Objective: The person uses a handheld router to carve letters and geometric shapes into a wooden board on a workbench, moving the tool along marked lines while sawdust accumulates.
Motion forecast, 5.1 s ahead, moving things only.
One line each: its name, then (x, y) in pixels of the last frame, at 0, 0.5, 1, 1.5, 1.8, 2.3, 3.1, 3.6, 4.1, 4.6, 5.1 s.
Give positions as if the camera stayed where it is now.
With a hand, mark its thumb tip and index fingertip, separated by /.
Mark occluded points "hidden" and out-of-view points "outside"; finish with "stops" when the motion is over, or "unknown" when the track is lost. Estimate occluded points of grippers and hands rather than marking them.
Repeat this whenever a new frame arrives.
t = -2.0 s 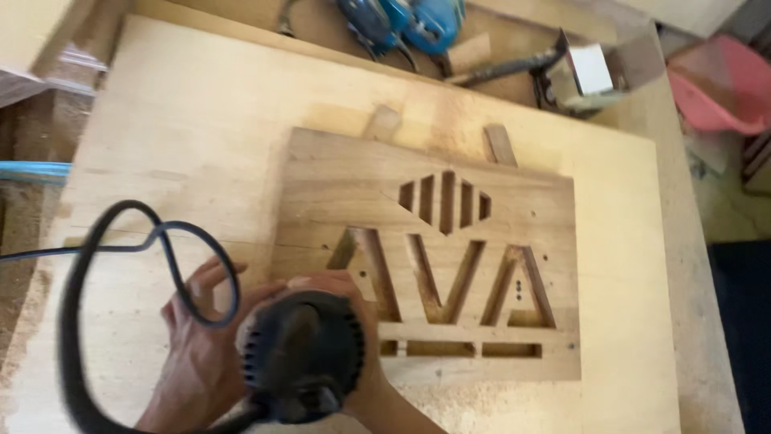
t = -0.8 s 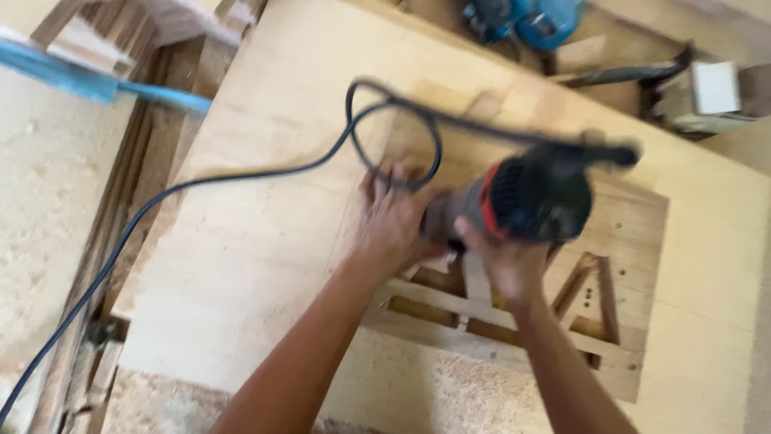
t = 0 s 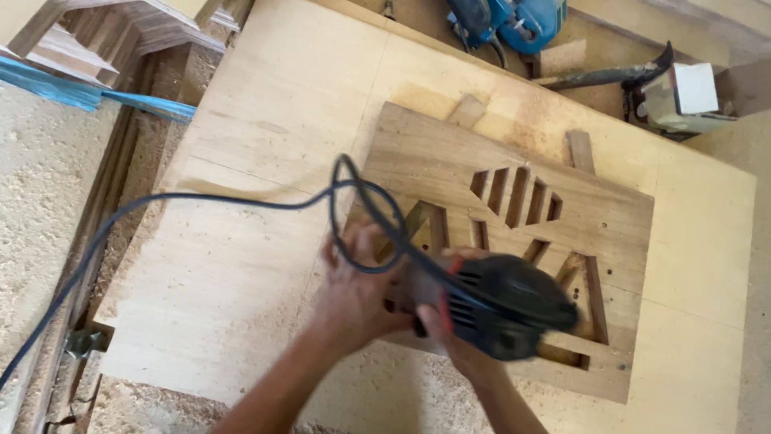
black, red and grey corded handheld router: (470, 301) (436, 299) (493, 231) (473, 176) (467, 190) (438, 264) (449, 196) (473, 166) (451, 176) (442, 172) (487, 141)
left hand: (413, 339)/(413, 259) (400, 327)/(408, 251) (430, 280)/(435, 204) (408, 236)/(403, 163) (400, 242)/(391, 170) (370, 288)/(363, 213) (399, 261)/(395, 183) (408, 240)/(413, 165) (389, 224)/(433, 159) (413, 213)/(423, 152) (453, 193)/(447, 142)
right hand: (423, 309)/(461, 260) (402, 319)/(430, 270) (448, 249)/(470, 224) (424, 196)/(455, 149) (412, 200)/(451, 151) (391, 266)/(419, 221) (404, 217)/(433, 182) (427, 189)/(452, 169) (441, 195)/(448, 163) (456, 164)/(452, 144) (481, 120)/(472, 100)

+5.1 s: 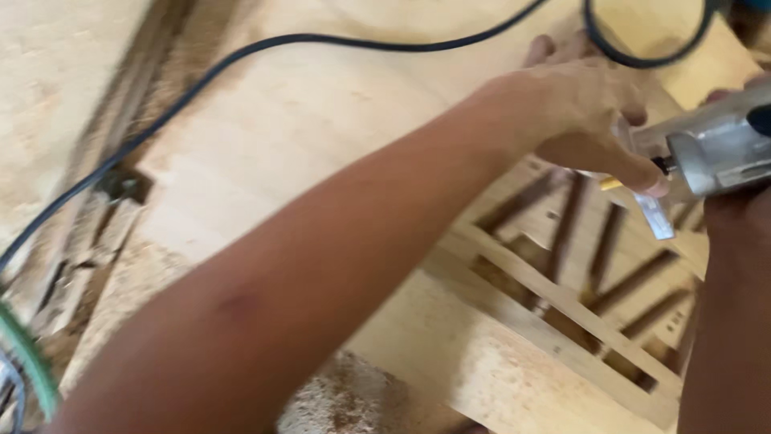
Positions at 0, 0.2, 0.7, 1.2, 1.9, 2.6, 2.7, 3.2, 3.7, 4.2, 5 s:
black, red and grey corded handheld router: (729, 142) outside outside (739, 227) (712, 259) (677, 353) (674, 355) (681, 361) (757, 315) outside (734, 330)
left hand: (651, 196)/(640, 120) (686, 238)/(638, 167) (635, 282)/(624, 195) (597, 288)/(616, 194) (587, 283)/(632, 199) (576, 345)/(620, 272) (569, 348)/(614, 277) (569, 352)/(607, 277) (616, 322)/(654, 241) (637, 300)/(686, 227) (614, 339)/(661, 260)
right hand: (747, 112)/(724, 77) outside (770, 202)/(762, 146) (700, 266)/(766, 198) (663, 265)/(730, 230) (629, 347)/(711, 312) (630, 348)/(713, 317) (623, 346)/(691, 306) (692, 305)/(763, 277) (730, 275)/outside (677, 313)/(733, 295)

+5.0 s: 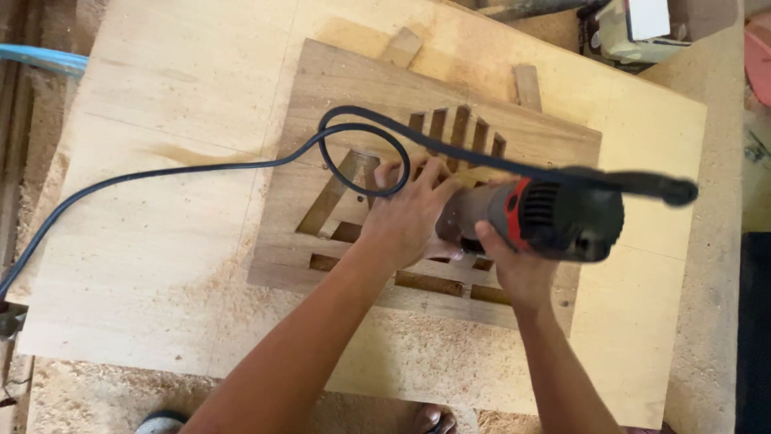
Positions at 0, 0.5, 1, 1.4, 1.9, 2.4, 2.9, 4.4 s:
black, red and grey corded handheld router: (524, 217) (495, 270) (469, 272) (465, 226) (455, 150) (476, 147) (465, 246) (491, 266)
left hand: (456, 266)/(459, 187) (424, 297)/(433, 229) (392, 286)/(403, 210) (389, 256)/(399, 177) (385, 213)/(395, 130) (401, 211)/(411, 135) (413, 282)/(422, 200) (436, 299)/(433, 224)
right hand: (477, 223)/(503, 190) (447, 273)/(475, 239) (412, 268)/(470, 214) (413, 221)/(458, 167) (412, 168)/(431, 134) (433, 166)/(466, 130) (424, 259)/(466, 208) (448, 280)/(480, 224)

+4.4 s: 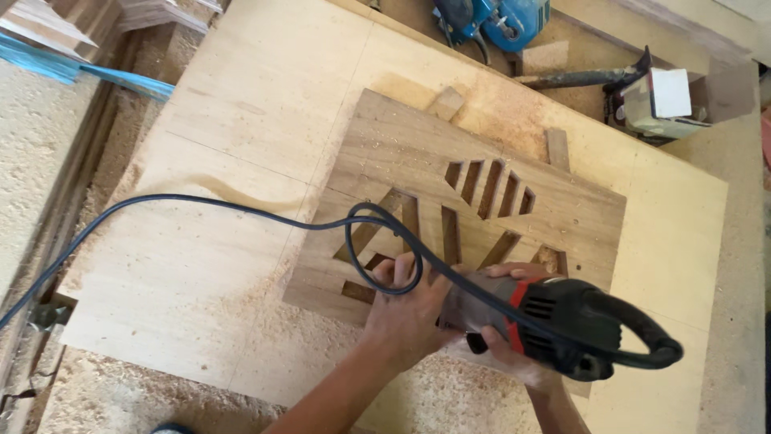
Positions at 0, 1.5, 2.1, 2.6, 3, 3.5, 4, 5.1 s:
black, red and grey corded handheld router: (520, 317) (513, 298) (538, 263) (564, 225) (557, 242) (560, 261) (610, 195) (631, 257)
left hand: (460, 344)/(463, 268) (448, 327)/(455, 258) (472, 296)/(482, 224) (488, 273)/(503, 201) (480, 284)/(500, 214) (455, 291)/(506, 225) (501, 285)/(509, 221) (519, 302)/(548, 231)
right hand: (477, 326)/(513, 274) (472, 305)/(522, 260) (496, 269)/(531, 233) (518, 234)/(554, 203) (513, 246)/(545, 220) (509, 251)/(542, 233) (573, 198)/(584, 191) (580, 255)/(619, 232)

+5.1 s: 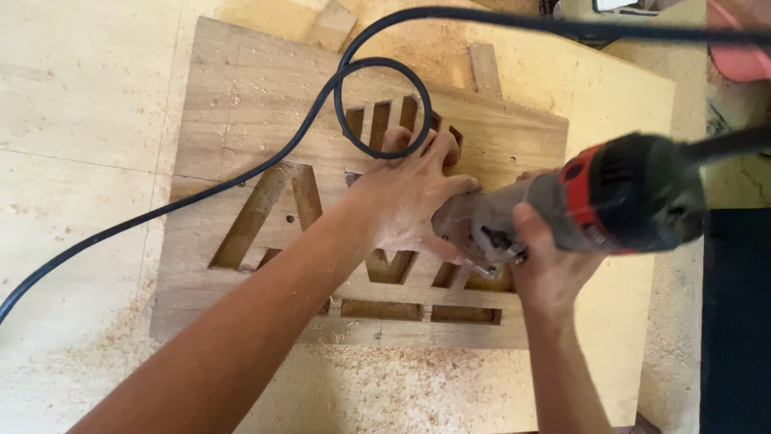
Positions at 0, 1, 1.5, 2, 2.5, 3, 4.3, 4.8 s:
black, red and grey corded handheld router: (576, 203) (515, 313) (511, 288) (559, 189) (583, 197) (593, 294) (531, 297) (575, 303)
left hand: (456, 273)/(482, 180) (419, 324)/(439, 243) (414, 314)/(439, 218) (443, 240)/(467, 157) (479, 242)/(506, 161) (482, 311)/(499, 243) (438, 324)/(463, 239) (471, 326)/(500, 244)
right hand: (517, 211)/(562, 173) (455, 307)/(512, 267) (449, 282)/(493, 242) (500, 193)/(544, 161) (529, 204)/(566, 175) (542, 291)/(587, 255) (476, 299)/(507, 288) (525, 300)/(573, 261)

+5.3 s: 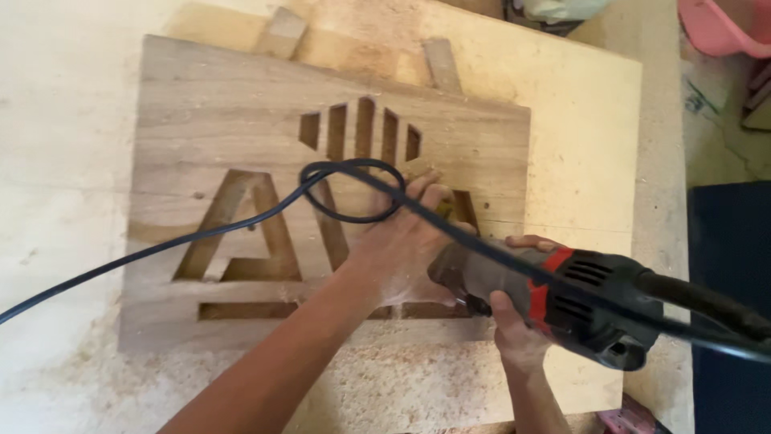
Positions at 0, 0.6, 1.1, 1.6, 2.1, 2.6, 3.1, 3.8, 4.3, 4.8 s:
black, red and grey corded handheld router: (545, 294) (531, 235) (533, 223) (515, 188) (507, 205) (480, 280) (512, 191) (458, 301) (428, 297) (492, 179)
left hand: (444, 308)/(470, 230) (438, 274)/(455, 184) (437, 261)/(450, 170) (430, 241)/(444, 150) (424, 250)/(435, 163) (400, 311)/(404, 216) (427, 244)/(439, 148) (383, 327)/(395, 242) (369, 320)/(374, 240) (416, 241)/(423, 158)
right hand: (489, 290)/(547, 245) (482, 241)/(529, 197) (483, 225)/(518, 195) (469, 195)/(510, 166) (462, 212)/(497, 185) (440, 286)/(469, 256) (464, 202)/(500, 167) (408, 308)/(456, 262) (400, 334)/(441, 260) (445, 201)/(477, 165)

